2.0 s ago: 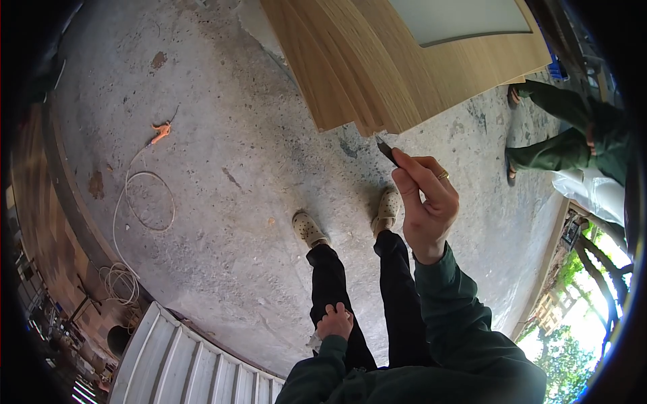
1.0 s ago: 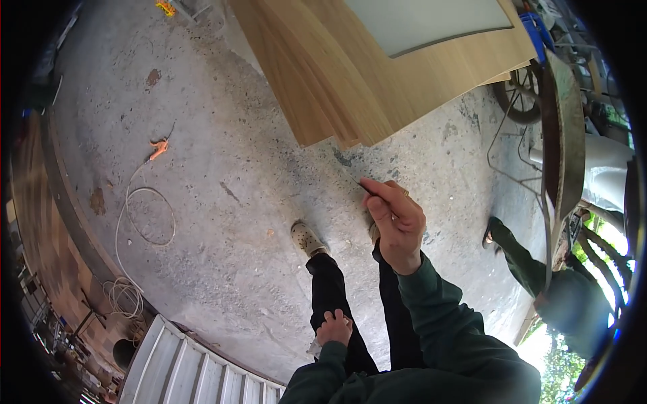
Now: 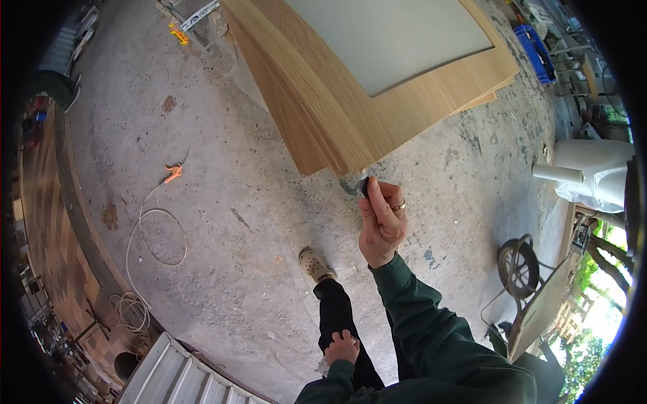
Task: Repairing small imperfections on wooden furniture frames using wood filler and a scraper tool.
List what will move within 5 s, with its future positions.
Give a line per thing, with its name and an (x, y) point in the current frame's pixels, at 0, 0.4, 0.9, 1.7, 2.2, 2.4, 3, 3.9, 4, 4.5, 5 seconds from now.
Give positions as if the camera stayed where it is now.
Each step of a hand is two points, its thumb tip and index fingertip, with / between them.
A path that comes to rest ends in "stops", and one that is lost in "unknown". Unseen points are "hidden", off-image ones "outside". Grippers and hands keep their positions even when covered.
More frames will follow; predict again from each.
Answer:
small black scraper blade: (365, 186) (366, 183) (364, 187) (370, 179) (371, 193) (378, 180) (376, 180) (415, 217) (428, 214) (470, 201) (507, 181)
right hand: (356, 200)/(365, 179) (361, 198)/(369, 178) (362, 204)/(366, 185) (385, 204)/(380, 181) (385, 213)/(379, 193) (391, 202)/(386, 180) (394, 200)/(387, 180) (427, 231)/(411, 212) (437, 228)/(420, 209) (476, 213)/(463, 195) (512, 191)/(501, 177)

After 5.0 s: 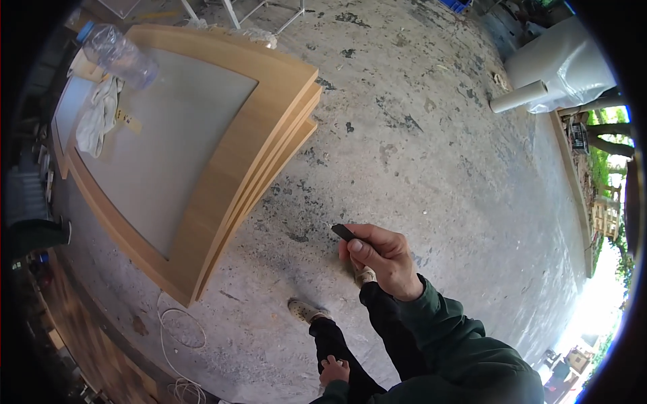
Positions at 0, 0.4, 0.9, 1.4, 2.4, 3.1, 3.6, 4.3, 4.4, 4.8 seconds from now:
small black scraper blade: (344, 233) (360, 168) (339, 109) (326, 107) (331, 104) (325, 110) (323, 109) (333, 105) (332, 98) (337, 104)
crumpled plastic wrap of wood filler: hidden hidden (306, 349) (293, 342) (286, 339) stops
left hand: (343, 360)/(331, 360) (344, 344)/(334, 344) (341, 321)/(333, 319) (330, 316)/(324, 314) stops
right hand: (352, 244)/(337, 231) (369, 181)/(355, 166) (345, 122)/(340, 104) (331, 124)/(330, 102) (352, 128)/(340, 98) (350, 125)/(333, 105) (351, 120)/(334, 103) (358, 119)/(341, 102) (356, 114)/(341, 98) (354, 122)/(343, 103)

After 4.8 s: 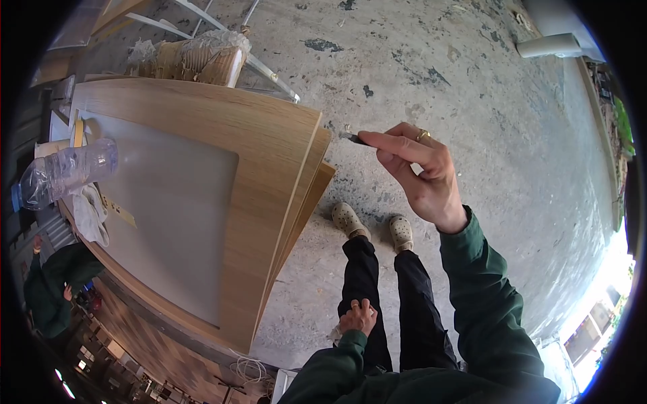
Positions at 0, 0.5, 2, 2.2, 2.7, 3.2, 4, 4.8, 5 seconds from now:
small black scraper blade: (357, 139) (373, 162) (362, 176) (361, 169) (367, 124) (365, 114) (358, 112) (330, 125) (330, 129)
right hand: (384, 160)/(365, 142) (386, 172)/(368, 162) (329, 180)/(331, 168) (331, 168)/(329, 167) (335, 130)/(329, 132) (338, 120)/(330, 127) (363, 135)/(356, 99) (339, 148)/(331, 118) (339, 151)/(329, 122)

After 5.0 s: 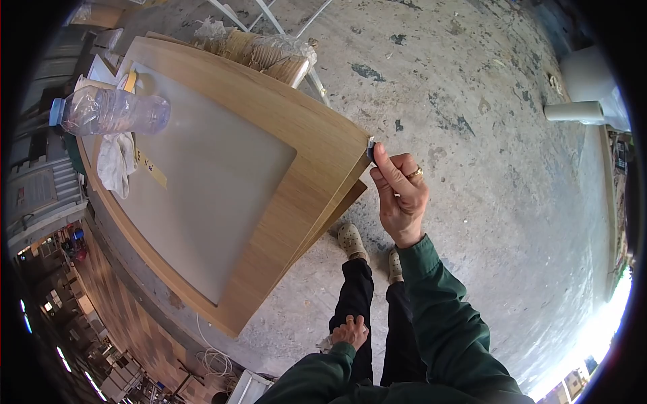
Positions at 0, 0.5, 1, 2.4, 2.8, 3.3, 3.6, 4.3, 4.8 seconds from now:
small black scraper blade: (372, 151) (381, 155) (372, 148) (372, 150) (369, 159) (384, 145) (376, 141) (374, 156) (376, 146)
right hand: (373, 172)/(374, 146) (391, 176)/(388, 151) (399, 169)/(382, 152) (386, 172)/(372, 150) (391, 182)/(374, 159) (409, 162)/(396, 144) (413, 155)/(392, 139) (409, 167)/(391, 153) (405, 164)/(388, 147)

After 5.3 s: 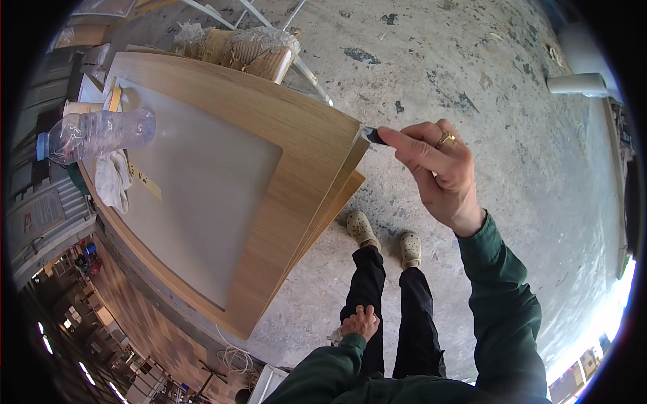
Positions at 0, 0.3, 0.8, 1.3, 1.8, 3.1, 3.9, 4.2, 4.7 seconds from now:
small black scraper blade: (374, 135) (366, 130) (368, 149) (367, 160) (368, 161) (390, 141) (388, 137) (406, 155) (383, 168)
crumpled plastic wrap of wood filler: (335, 334) (335, 334) (334, 334) (331, 332) (328, 330) (351, 333) stops
right hand: (405, 155)/(385, 138) (407, 146)/(381, 131) (410, 162)/(383, 148) (410, 161)/(385, 151) (417, 162)/(387, 150) (365, 153)/(360, 140) (365, 143)/(360, 144) (417, 150)/(385, 141) (377, 180)/(377, 156)

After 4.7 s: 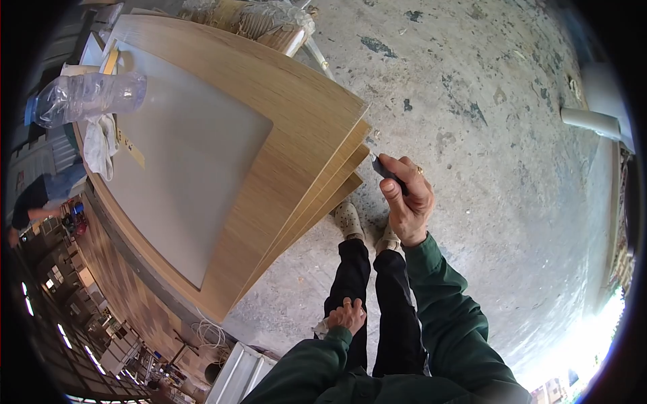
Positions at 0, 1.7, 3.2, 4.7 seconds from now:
small black scraper blade: (385, 172) (383, 161) (374, 162) (393, 177)
right hand: (377, 184)/(381, 158) (395, 185)/(392, 163) (399, 179)/(385, 161) (397, 195)/(394, 173)

